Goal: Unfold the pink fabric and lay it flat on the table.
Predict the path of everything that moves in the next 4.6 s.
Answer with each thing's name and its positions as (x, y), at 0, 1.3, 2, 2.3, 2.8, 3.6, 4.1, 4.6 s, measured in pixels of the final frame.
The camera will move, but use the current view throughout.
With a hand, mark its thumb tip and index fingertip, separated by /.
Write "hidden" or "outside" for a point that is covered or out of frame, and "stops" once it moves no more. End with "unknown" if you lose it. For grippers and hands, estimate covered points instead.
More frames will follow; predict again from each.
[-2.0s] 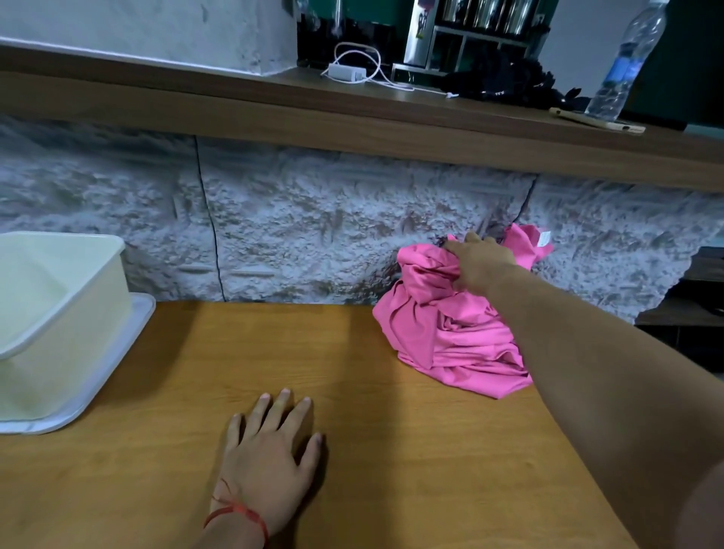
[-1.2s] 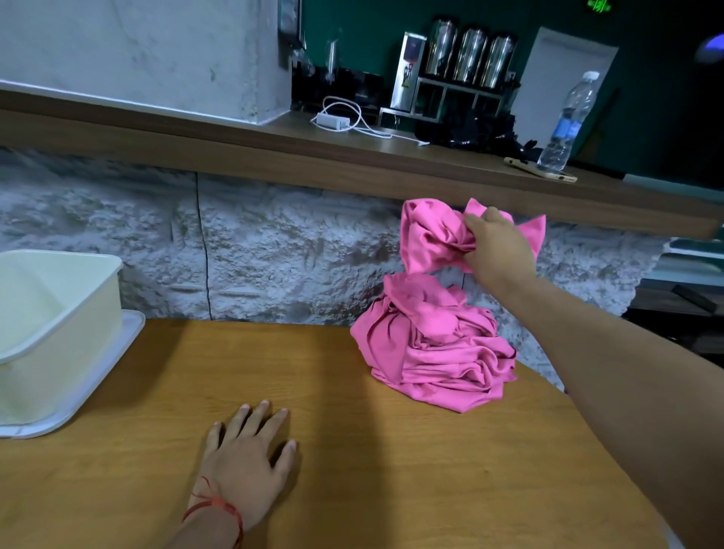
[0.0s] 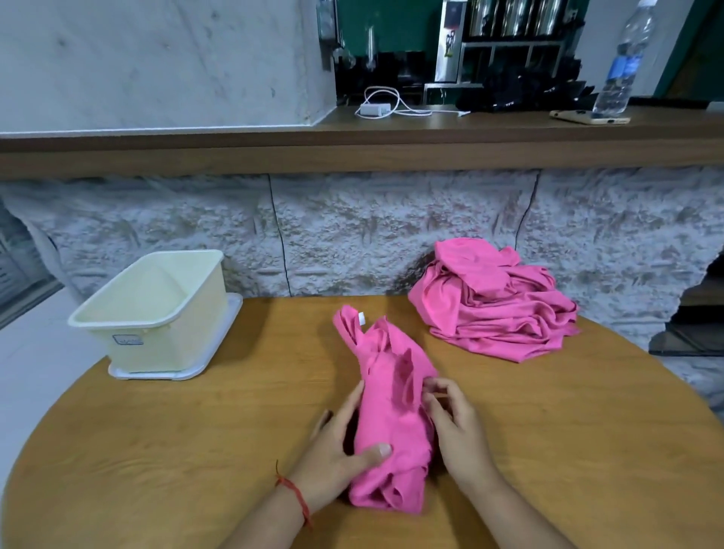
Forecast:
pink fabric garment: (391, 413) (373, 455) (395, 471) (391, 469) outside (331, 538) (321, 529) (365, 518)
left hand: (389, 449)/(361, 381) (315, 485)/(281, 414) (204, 431)/(210, 427) (221, 454)/(198, 449) (347, 464)/(331, 422) (212, 464)/(242, 447) (240, 448)/(229, 448) (157, 513)/(168, 499)
right hand: (423, 396)/(419, 384) (443, 472)/(431, 453) (534, 474)/(526, 452) (431, 494)/(431, 453) (386, 533)/(357, 500) outside (375, 500)/(355, 491) (562, 538)/outside

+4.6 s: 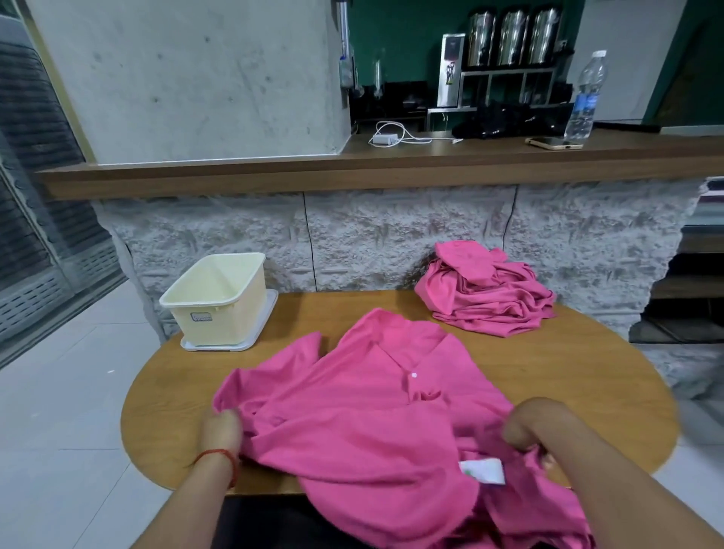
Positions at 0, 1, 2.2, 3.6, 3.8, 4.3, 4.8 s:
left hand: (239, 426)/(245, 417) (288, 449)/(276, 400) (282, 389)/(244, 390) (271, 363)/(225, 356) (269, 364)/(229, 355) (270, 366)/(250, 358) (307, 371)/(297, 356)
right hand: (525, 441)/(536, 456) (567, 388)/(559, 383) (489, 396)/(497, 375) (551, 368)/(541, 350) (536, 362)/(536, 342) (533, 359)/(530, 345) (472, 374)/(467, 369)

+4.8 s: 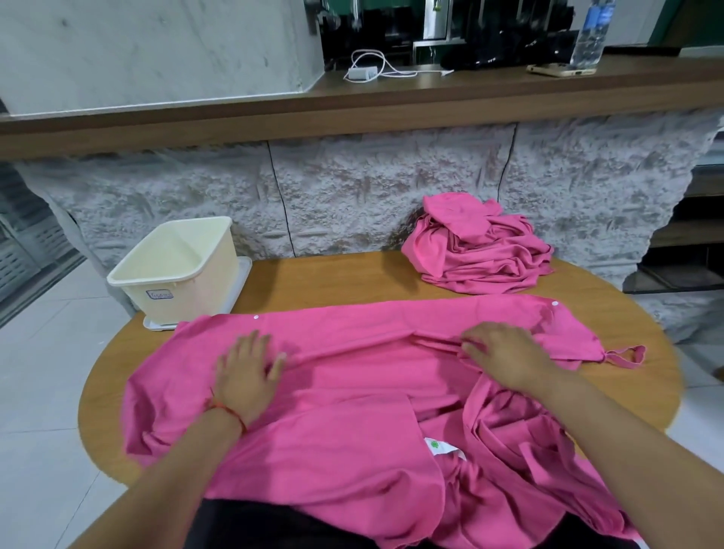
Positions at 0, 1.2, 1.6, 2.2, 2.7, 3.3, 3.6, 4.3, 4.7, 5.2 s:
pink fabric garment: (379, 402) (381, 421) (372, 427) (371, 414) (376, 418) (365, 401) (375, 422) (373, 413) (376, 410) (370, 411)
left hand: (282, 351)/(271, 335) (327, 532)/(330, 524) (197, 440)/(191, 457) (385, 530)/(379, 496) (341, 485)/(337, 499) (198, 336)/(229, 357) (252, 369)/(245, 388) (263, 347)/(282, 368) (303, 448)/(285, 406) (302, 447)/(303, 424)
right hand: (466, 345)/(460, 338) (582, 397)/(608, 418) (529, 417)/(523, 393) (513, 367)/(555, 392) (541, 343)/(568, 365) (540, 444)/(505, 402) (538, 432)/(580, 443) (538, 328)/(496, 340) (495, 402)/(497, 396) (578, 370)/(593, 365)

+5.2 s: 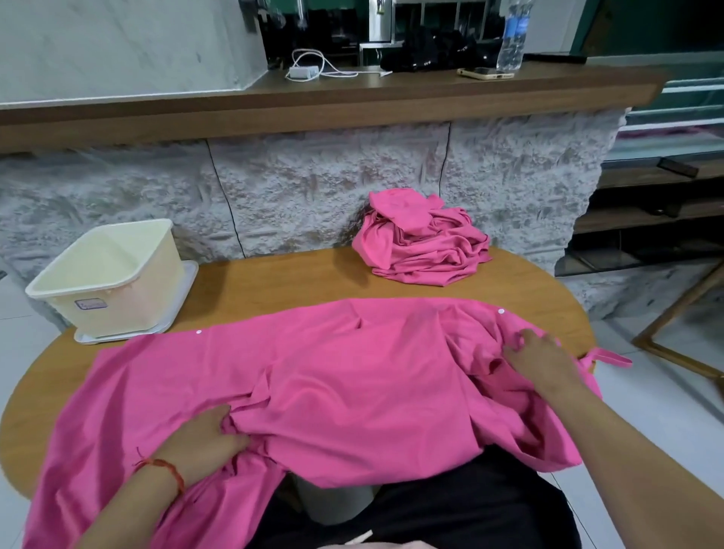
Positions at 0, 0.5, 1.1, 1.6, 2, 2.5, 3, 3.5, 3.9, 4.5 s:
pink fabric garment: (322, 402) (330, 388) (336, 386) (347, 386) (375, 373) (342, 371) (343, 374) (351, 366) (373, 368) (366, 379)
left hand: (253, 445)/(255, 422) (283, 389)/(280, 358) (291, 386)/(284, 353) (319, 397)/(324, 368) (343, 382)/(365, 352) (307, 323)/(287, 311) (318, 362)/(316, 326) (298, 346)/(273, 349) (209, 300)/(215, 290) (289, 390)/(303, 377)
right hand: (511, 345)/(524, 339) (456, 323)/(457, 304) (489, 318)/(489, 294) (409, 330)/(398, 310) (411, 363)/(411, 342) (319, 419)/(318, 393) (360, 310)/(346, 300) (373, 336)/(373, 308) (408, 365)/(418, 332) (376, 337)/(377, 313)

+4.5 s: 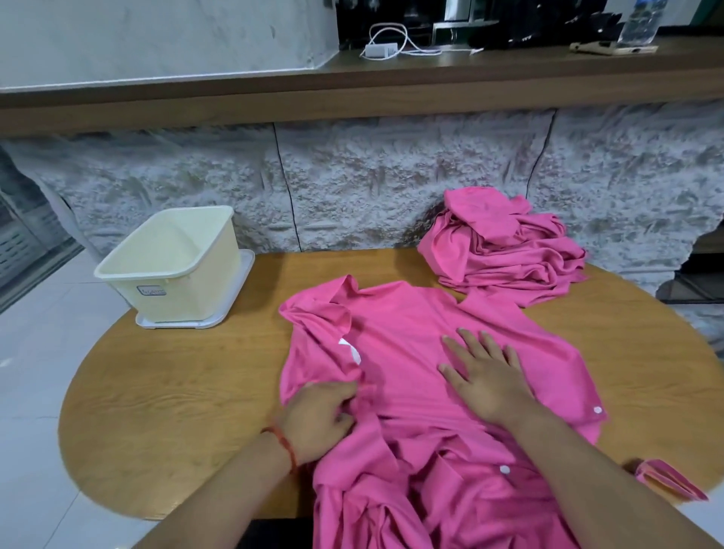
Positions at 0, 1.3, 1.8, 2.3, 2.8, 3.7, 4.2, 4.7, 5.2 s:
pink fabric garment: (430, 413) (420, 450) (401, 439) (397, 431) (384, 427) (375, 419) (385, 433) (403, 431) (408, 426)
left hand: (342, 415)/(357, 400) (330, 427)/(278, 383) (299, 367)/(298, 362) (315, 377)/(290, 348) (319, 424)/(294, 397) (280, 339)/(264, 318) (304, 367)/(269, 343) (313, 354)/(279, 325) (344, 340)/(311, 319)
right hand: (444, 363)/(445, 333) (486, 421)/(486, 376) (469, 365)/(467, 346) (381, 358)/(373, 345) (321, 335)/(321, 311) (389, 349)/(389, 327) (440, 380)/(444, 340) (557, 356)/(565, 343) (540, 327)/(569, 315)

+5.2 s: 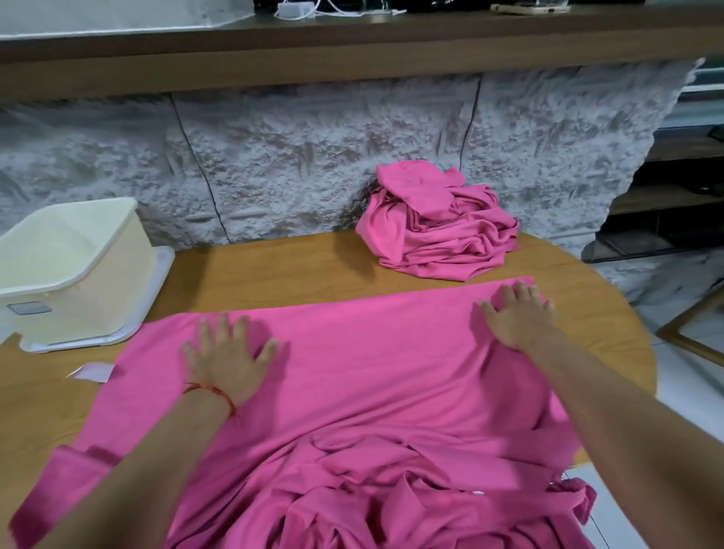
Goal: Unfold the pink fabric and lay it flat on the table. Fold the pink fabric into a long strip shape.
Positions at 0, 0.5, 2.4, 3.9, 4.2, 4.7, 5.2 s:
pink fabric garment: (356, 419) (367, 415) (336, 518) (395, 510) (341, 462) (346, 439) (359, 478)
left hand: (279, 338)/(243, 318) (359, 342)/(333, 307) outside (45, 479)/(73, 473) (158, 431)/(157, 408) (243, 447)/(181, 410) (197, 472)/(205, 445)
right hand: (480, 300)/(506, 284) (474, 299)/(494, 274) outside (659, 415)/(605, 383) (508, 301)/(512, 269) (483, 467)/(510, 496) (648, 292)/(667, 318)

